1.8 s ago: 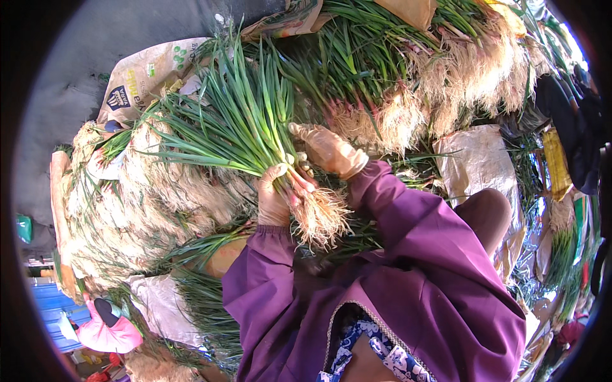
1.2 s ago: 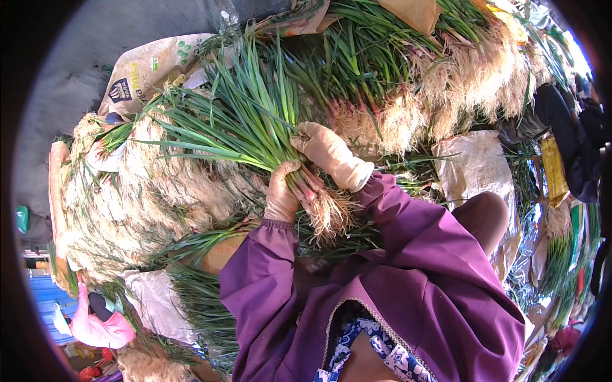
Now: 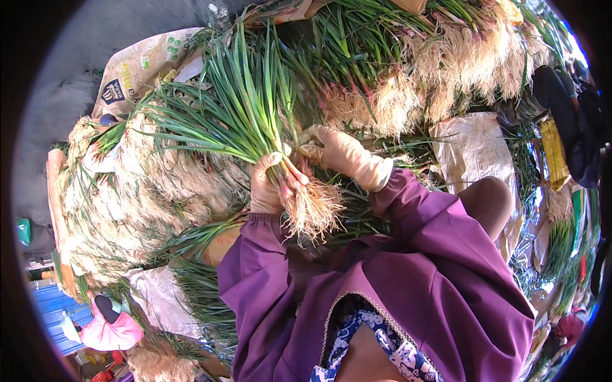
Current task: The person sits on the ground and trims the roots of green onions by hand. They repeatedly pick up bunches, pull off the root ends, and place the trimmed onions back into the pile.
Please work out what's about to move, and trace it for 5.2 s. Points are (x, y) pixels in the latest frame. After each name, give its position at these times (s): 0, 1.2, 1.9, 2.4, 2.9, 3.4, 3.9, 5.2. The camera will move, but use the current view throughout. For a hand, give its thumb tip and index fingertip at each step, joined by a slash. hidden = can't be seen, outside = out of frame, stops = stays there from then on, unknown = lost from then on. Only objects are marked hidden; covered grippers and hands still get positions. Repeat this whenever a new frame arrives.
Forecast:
large bunch of green onions: (261, 137) (250, 134) (258, 135) (263, 134) (259, 134) (236, 136) (260, 132) (265, 122)
left hand: (269, 154)/(291, 153) (256, 144)/(276, 143) (269, 148)/(288, 146) (282, 150)/(301, 157) (267, 153)/(288, 148) (241, 154)/(262, 135) (268, 145)/(292, 146) (276, 133)/(296, 138)
right hand: (306, 150)/(305, 136) (311, 140)/(312, 134) (300, 118)/(299, 127) (293, 118)/(301, 117) (316, 141)/(309, 142) (320, 117)/(325, 112) (318, 149)/(309, 159) (317, 141)/(313, 134)

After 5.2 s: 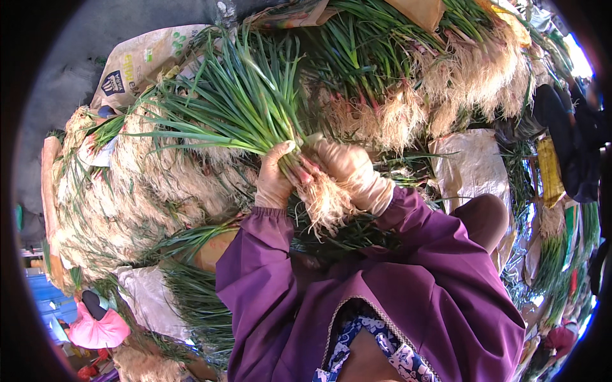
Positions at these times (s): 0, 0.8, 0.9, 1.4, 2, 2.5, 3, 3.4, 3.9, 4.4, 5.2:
large bunch of green onions: (271, 129) (266, 133) (268, 134) (257, 129) (278, 134) (275, 138) (275, 139) (260, 131) (246, 127) (267, 138) (267, 135)
left hand: (281, 141)/(300, 147) (283, 151)/(300, 152) (283, 149)/(299, 154) (265, 144)/(286, 137) (296, 150)/(310, 151) (287, 153)/(304, 156) (295, 156)/(310, 171) (271, 146)/(292, 136) (257, 140)/(275, 130) (286, 156)/(304, 153) (280, 149)/(297, 164)
right hand: (322, 152)/(318, 144) (297, 120)/(298, 116) (293, 124)/(292, 121) (343, 127)/(346, 120) (328, 168)/(327, 162) (312, 139)/(307, 142) (304, 116)/(304, 115) (344, 159)/(347, 149) (328, 114)/(336, 110) (317, 141)/(318, 144) (317, 126)/(315, 129)

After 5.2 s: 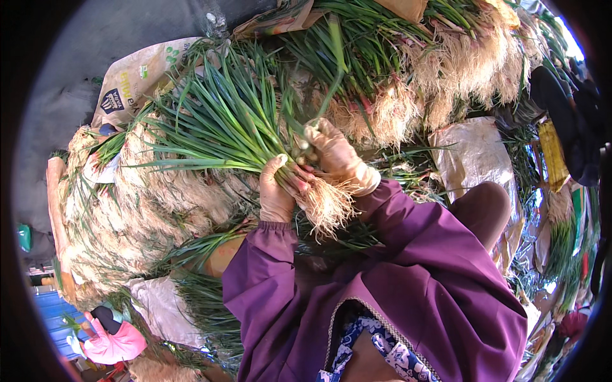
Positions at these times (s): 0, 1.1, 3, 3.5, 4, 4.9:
large bunch of green onions: (262, 142) (273, 142) (272, 147) (273, 155) (228, 161) (245, 330)
left hand: (276, 154)/(294, 168) (279, 152)/(298, 156) (282, 161)/(301, 177) (281, 173)/(311, 168) (212, 161)/(240, 144) (246, 334)/(249, 327)
right hand: (310, 129)/(309, 132) (317, 166)/(322, 158) (313, 123)/(310, 124) (351, 113)/(345, 124) (343, 201)/(321, 190) (351, 210)/(350, 201)

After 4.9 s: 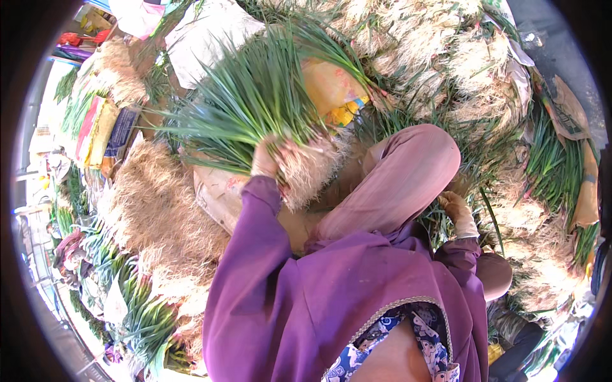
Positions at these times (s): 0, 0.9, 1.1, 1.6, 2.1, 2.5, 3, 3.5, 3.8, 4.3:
large bunch of green onions: (271, 124) (319, 125) hidden hidden hidden hidden hidden hidden hidden hidden
small bunch of green onions: hidden hidden (534, 184) (524, 169) (514, 156) (511, 158) (510, 145) (525, 110) (517, 148) (519, 168)
left hand: (270, 127)/(279, 128) (335, 82)/(339, 79) (504, 123)/(502, 129) (517, 171)/(514, 174) (514, 163)/(508, 169) (508, 159)/(502, 170) (509, 142)/(504, 152) (524, 118)/(522, 124) (523, 158)/(521, 168) (519, 181)/(515, 179)
right hand: (439, 197)/(441, 194) (510, 188)/(512, 183) (525, 195)/(524, 196) (510, 180)/(510, 184) (514, 163)/(513, 159) (514, 158)/(510, 157) (471, 204)/(473, 194) (496, 210)/(485, 199) (516, 198)/(519, 199) (507, 188)/(504, 186)

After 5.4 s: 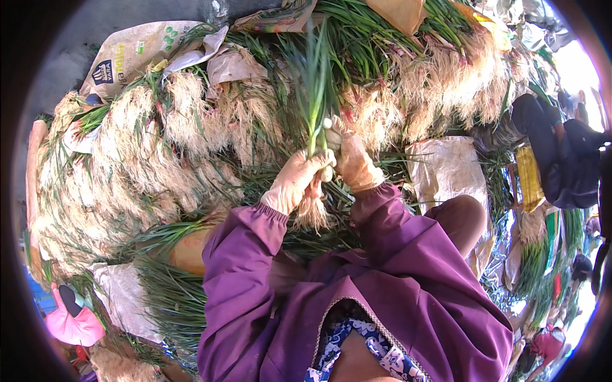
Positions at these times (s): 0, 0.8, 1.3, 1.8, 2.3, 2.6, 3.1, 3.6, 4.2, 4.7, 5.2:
small bunch of green onions: (313, 138) (294, 123) (284, 129) (235, 113) (264, 120) (269, 120) (284, 128) (275, 134) (276, 138) stops
left hand: (327, 151)/(328, 160) (313, 129)/(310, 133) (302, 133)/(305, 134) (247, 111)/(254, 114) (285, 116)/(285, 120) (297, 124)/(295, 125) (306, 133)/(305, 138) (297, 139)/(295, 143) (294, 150)/(292, 145) (298, 147)/(296, 148) (294, 148)/(294, 141)
right hand: (336, 120)/(328, 127) (320, 144)/(321, 138) (319, 157)/(321, 160) (307, 194)/(300, 188) (343, 102)/(347, 95) (322, 140)/(327, 132) (315, 154)/(317, 146) (305, 120)/(292, 125) (314, 77)/(298, 89) (308, 136)/(311, 133) (299, 136)/(299, 138)

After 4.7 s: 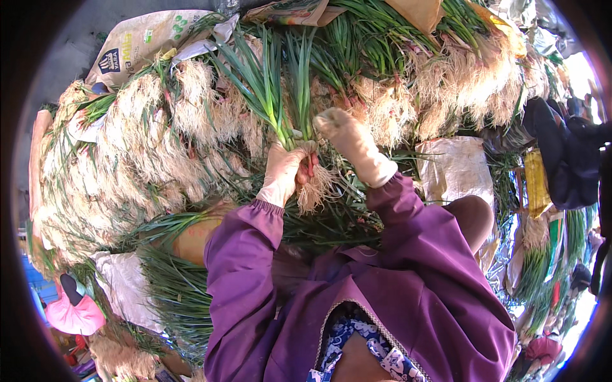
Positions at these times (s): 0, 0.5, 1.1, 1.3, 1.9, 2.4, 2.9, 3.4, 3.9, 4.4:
small bunch of green onions: (289, 132) (291, 131) (293, 134) (297, 131) (302, 128) (257, 108) (291, 120) (284, 122) (268, 124) (266, 123)
left hand: (311, 140)/(309, 141) (307, 142)/(307, 134) (315, 149)/(309, 143) (316, 146)/(317, 153) (315, 136)/(316, 139) (272, 107)/(276, 106) (313, 128)/(313, 127) (303, 132)/(305, 127) (281, 131)/(286, 132) (280, 136)/(281, 138)
right hand: (321, 130)/(324, 126) (312, 129)/(311, 132) (334, 125)/(336, 125) (307, 114)/(315, 110) (330, 159)/(330, 156) (339, 105)/(350, 104) (323, 134)/(328, 133) (319, 109)/(313, 112) (334, 162)/(330, 159) (322, 145)/(319, 149)

